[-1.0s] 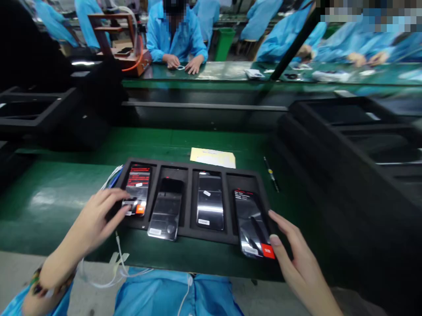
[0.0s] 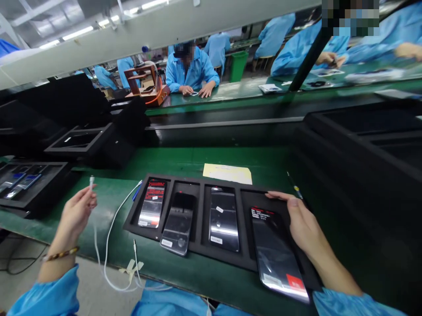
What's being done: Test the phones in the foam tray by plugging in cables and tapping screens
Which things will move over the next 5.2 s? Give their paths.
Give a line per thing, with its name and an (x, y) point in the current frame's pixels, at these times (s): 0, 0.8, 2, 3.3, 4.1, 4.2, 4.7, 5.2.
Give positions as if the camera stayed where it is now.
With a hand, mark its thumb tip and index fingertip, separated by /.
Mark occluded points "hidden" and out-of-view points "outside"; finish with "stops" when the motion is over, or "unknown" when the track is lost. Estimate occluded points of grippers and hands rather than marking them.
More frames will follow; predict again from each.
white USB charging cable: (102, 268) (163, 301) outside stops
left hand: (100, 187)/(97, 187) outside (265, 311)/(258, 305) (169, 229)/(175, 228) (171, 237)/(174, 216) (171, 229)/(169, 200) (143, 205)/(140, 195) (164, 202)/(156, 183)
right hand: (290, 198)/(269, 196) (285, 204)/(263, 208) (285, 204)/(267, 208) (299, 202)/(276, 204) (301, 201)/(278, 205) stops

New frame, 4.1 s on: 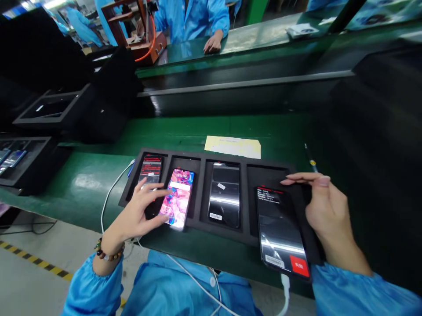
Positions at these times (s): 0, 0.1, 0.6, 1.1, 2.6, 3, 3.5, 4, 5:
thin white cable with small plug: (140, 244) (140, 244) (140, 244) (140, 244) (140, 244) (140, 244) (140, 244) (141, 246) (160, 257)
left hand: (167, 215)/(170, 194) (166, 207)/(164, 177) (136, 183)/(134, 172) (160, 179)/(150, 159) (177, 223)/(173, 188) (168, 219)/(170, 196) (122, 184)/(127, 182) (141, 233)/(135, 239) (163, 238)/(168, 238)
right hand: (322, 177)/(288, 179) (324, 177)/(289, 180) (324, 176)/(290, 181) (321, 176)/(288, 181) (290, 148)/(270, 156) (291, 148)/(270, 155) (291, 149)/(270, 158) (287, 147)/(271, 159) (180, 188)/(176, 172)

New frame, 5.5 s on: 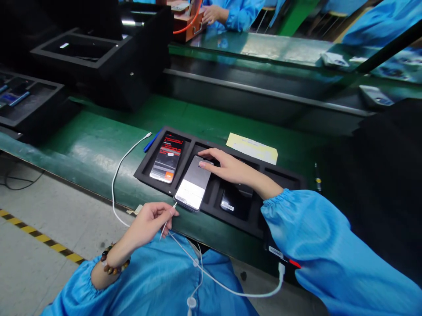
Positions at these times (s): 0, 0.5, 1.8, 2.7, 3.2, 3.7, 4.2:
thin white cable with small plug: (163, 230) (167, 224) (165, 218) stops
left hand: (182, 210)/(177, 219) (185, 203)/(181, 210) (138, 120)/(134, 115) (139, 122)/(131, 112) (139, 119)/(126, 104) (142, 122)/(125, 102) (144, 122)/(125, 102)
right hand: (199, 165)/(196, 156) (199, 159)/(193, 150) (314, 202)/(303, 198) (316, 203)/(302, 199) (315, 203)/(302, 199) (312, 204)/(313, 200) (303, 216)/(306, 202)

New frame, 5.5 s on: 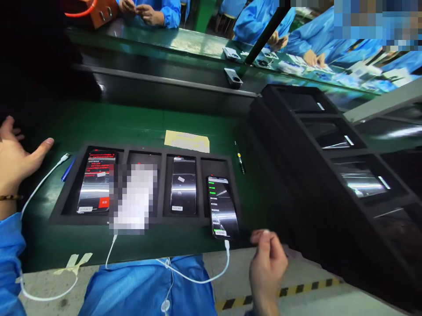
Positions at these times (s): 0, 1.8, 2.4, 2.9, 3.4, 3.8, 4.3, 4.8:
white USB charging cable: (194, 281) outside (1, 283) stops
thin white cable with small plug: (109, 255) (109, 255) (109, 255) (109, 255) (109, 255) (109, 255) (109, 255) (83, 264)
left hand: (55, 140)/(9, 118) outside (33, 173)/(30, 164) (27, 174)/(30, 167) (28, 175)/(31, 169) (27, 175)/(31, 169) (5, 207)/(20, 203) (126, 231)/(118, 249)
right hand: (261, 228)/(251, 238) (164, 248)/(159, 245) (145, 215)/(130, 204) (150, 209)/(137, 200) (149, 209)/(138, 197) (155, 209)/(143, 202) (202, 219)/(189, 209) (231, 172)/(217, 167)

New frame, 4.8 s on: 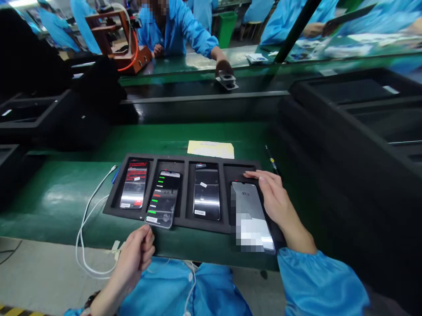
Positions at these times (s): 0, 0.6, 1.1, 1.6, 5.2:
thin white cable with small plug: (122, 250) (235, 283) (245, 285) (246, 283) (252, 278)
left hand: (153, 224)/(147, 244) (260, 257)/(251, 267) (270, 254)/(260, 259) (271, 254)/(256, 252) unknown
right hand: (257, 179)/(243, 175) (263, 181)/(241, 176) (262, 182)/(245, 187) (259, 181)/(250, 188) (272, 229)/(273, 206)

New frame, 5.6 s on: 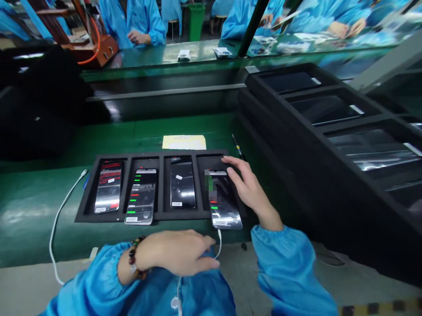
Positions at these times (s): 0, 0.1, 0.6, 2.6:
thin white cable with small plug: (218, 253) (222, 241) (231, 245) (36, 225)
left hand: (232, 266)/(217, 250) (235, 247)/(232, 251) (230, 229)/(233, 242) outside
right hand: (228, 173)/(223, 162) (212, 188)/(210, 167) (213, 182)/(209, 170) unknown

